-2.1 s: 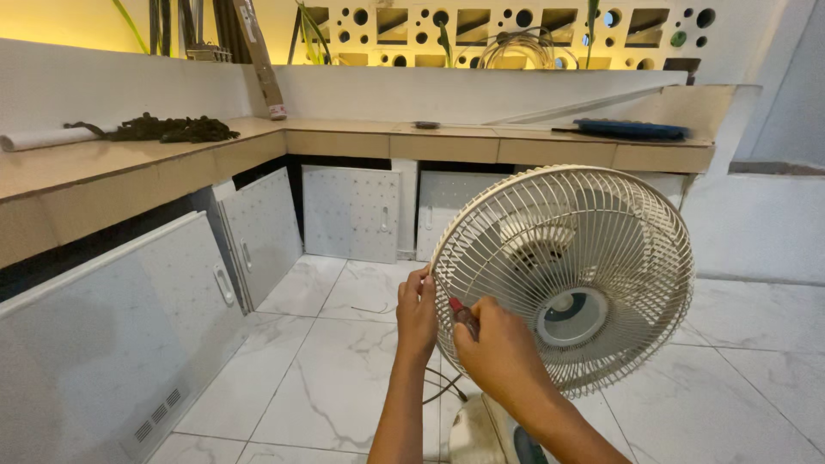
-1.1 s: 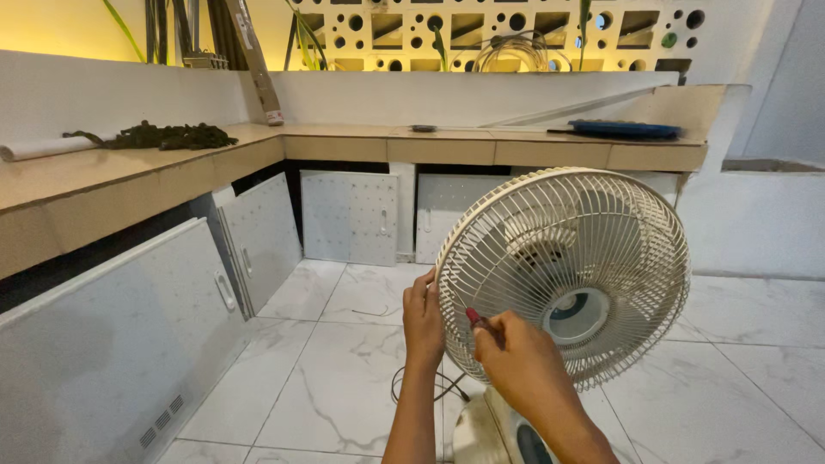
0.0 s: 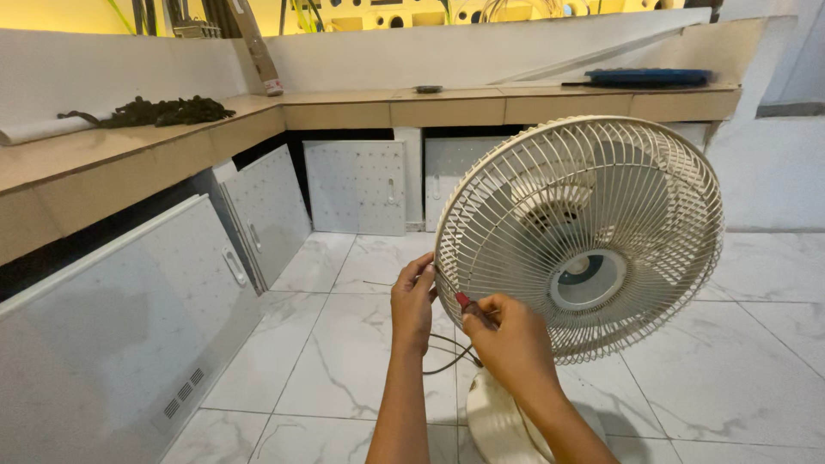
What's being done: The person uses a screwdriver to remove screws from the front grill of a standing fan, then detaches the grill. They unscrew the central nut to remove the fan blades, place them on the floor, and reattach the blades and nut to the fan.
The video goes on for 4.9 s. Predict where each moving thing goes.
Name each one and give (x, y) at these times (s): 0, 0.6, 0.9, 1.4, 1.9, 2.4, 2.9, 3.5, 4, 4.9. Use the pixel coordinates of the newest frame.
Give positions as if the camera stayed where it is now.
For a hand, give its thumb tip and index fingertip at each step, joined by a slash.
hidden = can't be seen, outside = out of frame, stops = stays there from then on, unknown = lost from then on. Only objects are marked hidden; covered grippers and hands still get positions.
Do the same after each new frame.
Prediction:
red-collared screwdriver: (465, 303) (467, 311) (467, 307) (446, 324) (467, 304) (433, 320) (419, 330) (414, 336) (453, 339) (525, 252)
left hand: (430, 267)/(435, 255) (427, 273)/(434, 258) (425, 286)/(435, 260) (421, 284)/(435, 264) (425, 283)/(435, 265) (421, 283)/(437, 264) (424, 273)/(434, 270) (442, 274)/(444, 278) (440, 266)/(436, 264) (453, 234)/(444, 217)
right hand: (466, 315)/(471, 318) (464, 328)/(471, 322) (473, 319)/(472, 323) (439, 341)/(445, 333) (472, 319)/(477, 317) (418, 331)/(433, 337) (402, 343)/(419, 339) (405, 363)/(426, 357) (444, 359)/(455, 347) (530, 262)/(522, 265)

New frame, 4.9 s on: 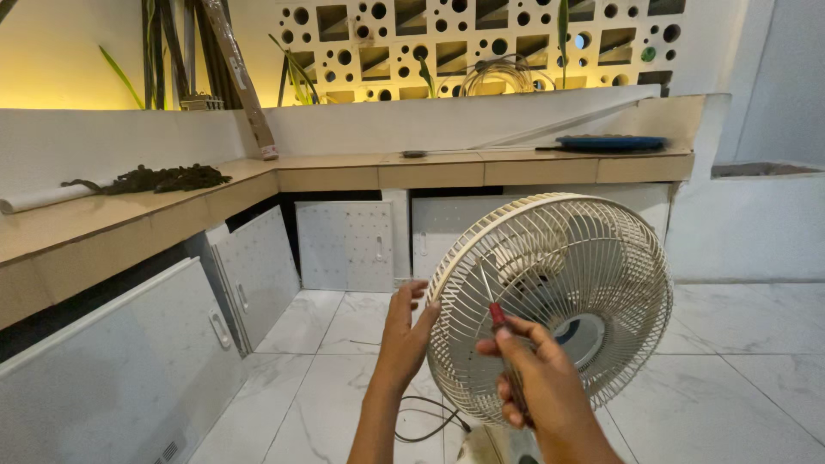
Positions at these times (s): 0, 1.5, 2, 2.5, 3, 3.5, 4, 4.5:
red-collared screwdriver: (500, 322) (541, 288) (521, 265) (494, 215) (512, 176) (552, 242) (545, 256) (611, 181)
left hand: (435, 304)/(427, 286) (480, 249)/(470, 233) (481, 253)/(474, 236) (482, 257)/(472, 236) (473, 262)/(466, 239) (479, 259)/(479, 232) (477, 256)/(479, 236) (474, 250)/(473, 237)
right hand: (505, 333)/(499, 333) (553, 280)/(534, 280) (527, 263)/(520, 276) (492, 179)/(495, 189) (508, 153)/(499, 182) (590, 233)/(543, 241) (557, 276)/(550, 260) (632, 180)/(638, 187)

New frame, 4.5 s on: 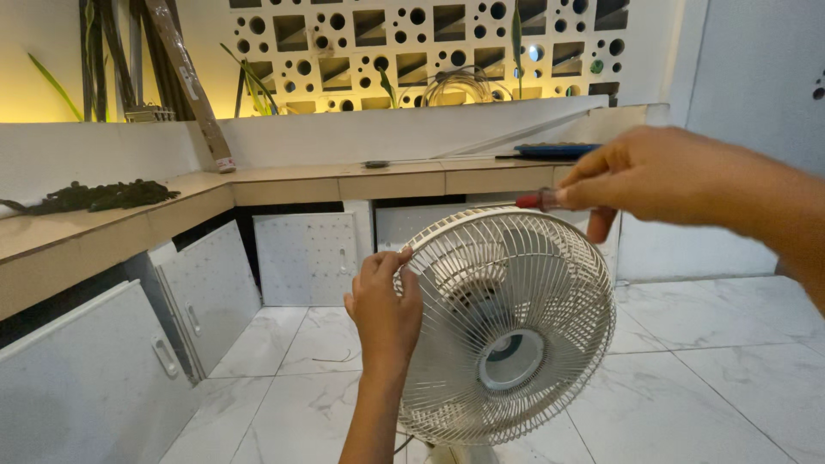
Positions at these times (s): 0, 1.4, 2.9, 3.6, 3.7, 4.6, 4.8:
red-collared screwdriver: (535, 201) (530, 255) (554, 235) (527, 216) (524, 212) (539, 177) (557, 190)
white wire front fan grill: (505, 331) (490, 324) stops
left hand: (410, 272)/(410, 258) (536, 300)/(498, 223) (534, 300)/(503, 236) (514, 299)/(501, 241) (513, 299)/(501, 242) (524, 308)/(507, 253) (522, 306)/(508, 251)
right hand: (552, 201)/(561, 206) (530, 272)/(532, 249) (561, 246)/(575, 252) (534, 217)/(548, 223) (532, 208)/(545, 216) (539, 174)/(569, 170) (565, 184)/(592, 190)

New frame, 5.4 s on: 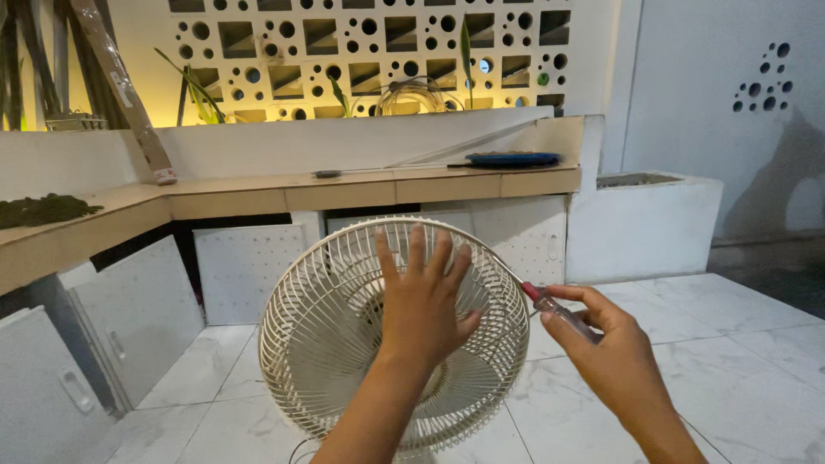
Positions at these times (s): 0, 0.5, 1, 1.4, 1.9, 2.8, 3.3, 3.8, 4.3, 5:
red-collared screwdriver: (539, 296) (541, 307) (533, 298) (529, 301) (555, 285) (559, 314) (572, 378) (553, 388) (565, 380) (568, 395)
white wire front fan grill: (394, 343) (404, 339) (402, 337) (404, 337) (413, 341) (407, 339) (403, 338) (404, 338) (405, 340) (415, 338)
cream standing fan: (393, 322) (402, 316) (403, 314) (405, 314) (412, 320) (410, 323) (407, 323) (409, 326) (410, 325) (417, 328)
left hand: (478, 312)/(461, 244) (518, 304)/(491, 254) (509, 291)/(500, 261) (509, 278)/(500, 256) (516, 299)/(502, 264) (538, 321)/(509, 264) (531, 326)/(502, 257) (532, 333)/(505, 269) (531, 340)/(510, 268) (541, 347)/(529, 289)
right hand: (545, 314)/(549, 294) (536, 321)/(546, 303) (528, 310)/(538, 295) (524, 315)/(533, 296) (570, 300)/(561, 282) (566, 332)/(567, 309) (577, 391)/(579, 379) (551, 401)/(556, 392) (572, 391)/(567, 383) (584, 419)/(572, 408)

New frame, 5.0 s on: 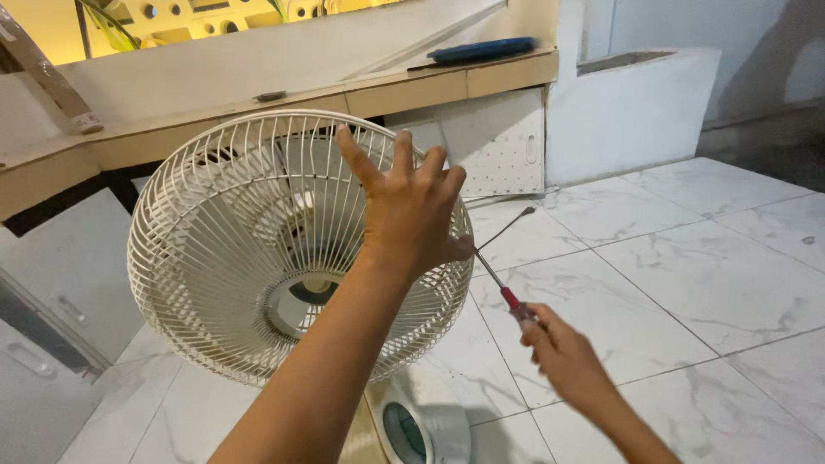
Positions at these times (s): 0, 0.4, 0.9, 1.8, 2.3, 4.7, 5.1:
red-collared screwdriver: (514, 303) (471, 386) (457, 381) (454, 382) (485, 372) (388, 429) (404, 420)
white wire front fan grill: (303, 258) (300, 259) (301, 261) (301, 260) (303, 262) hidden (280, 283)
right hand: (531, 325)/(520, 316) (478, 408)/(473, 413) (460, 388)/(459, 410) (461, 393)/(458, 404) (497, 387)/(492, 379) (389, 442)/(388, 446) (410, 445)/(414, 425)

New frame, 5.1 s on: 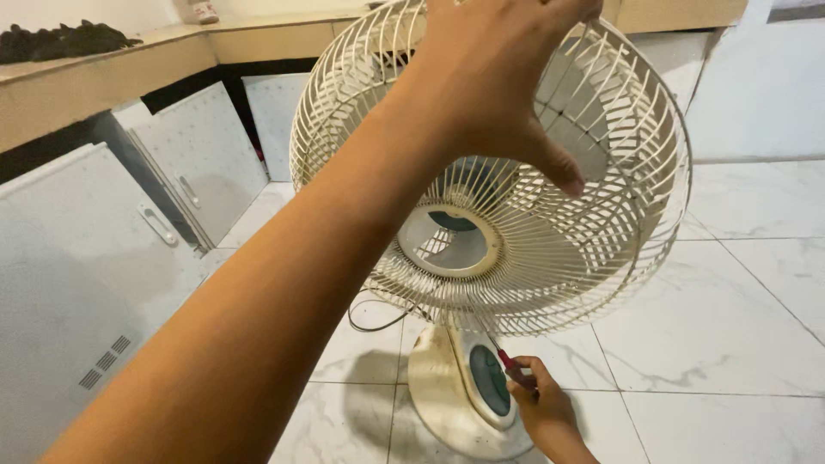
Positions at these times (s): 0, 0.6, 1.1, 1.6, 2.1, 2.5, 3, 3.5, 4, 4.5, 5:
red-collared screwdriver: (507, 361) (509, 388) (594, 370) (646, 340) outside outside (718, 336) (651, 416) (679, 431) (689, 407) (672, 413)
white wire front fan grill: (487, 187) (470, 208) (471, 264) (431, 301) (591, 365) (775, 340) (786, 371) (697, 430) (714, 448) (718, 433) (716, 431)
cream standing fan: (464, 161) (467, 197) stops
left hand: (565, 188)/(590, 7) (535, 244)/(585, 23) (495, 295)/(462, 75) outside/(60, 8) (325, 320)/(316, 301) (519, 363)/(506, 327) (607, 372)/(566, 323) (582, 425)/(553, 387) (590, 427)/(570, 394) (597, 401)/(582, 371) (632, 400)/(639, 353)
right hand: (510, 385)/(515, 368) (505, 401)/(503, 399) (584, 341)/(554, 341) (627, 366)/(599, 349) outside outside (729, 366)/(729, 349) (661, 433)/(663, 425) (683, 452)/(686, 437) (684, 426)/(692, 417) (675, 431)/(688, 419)

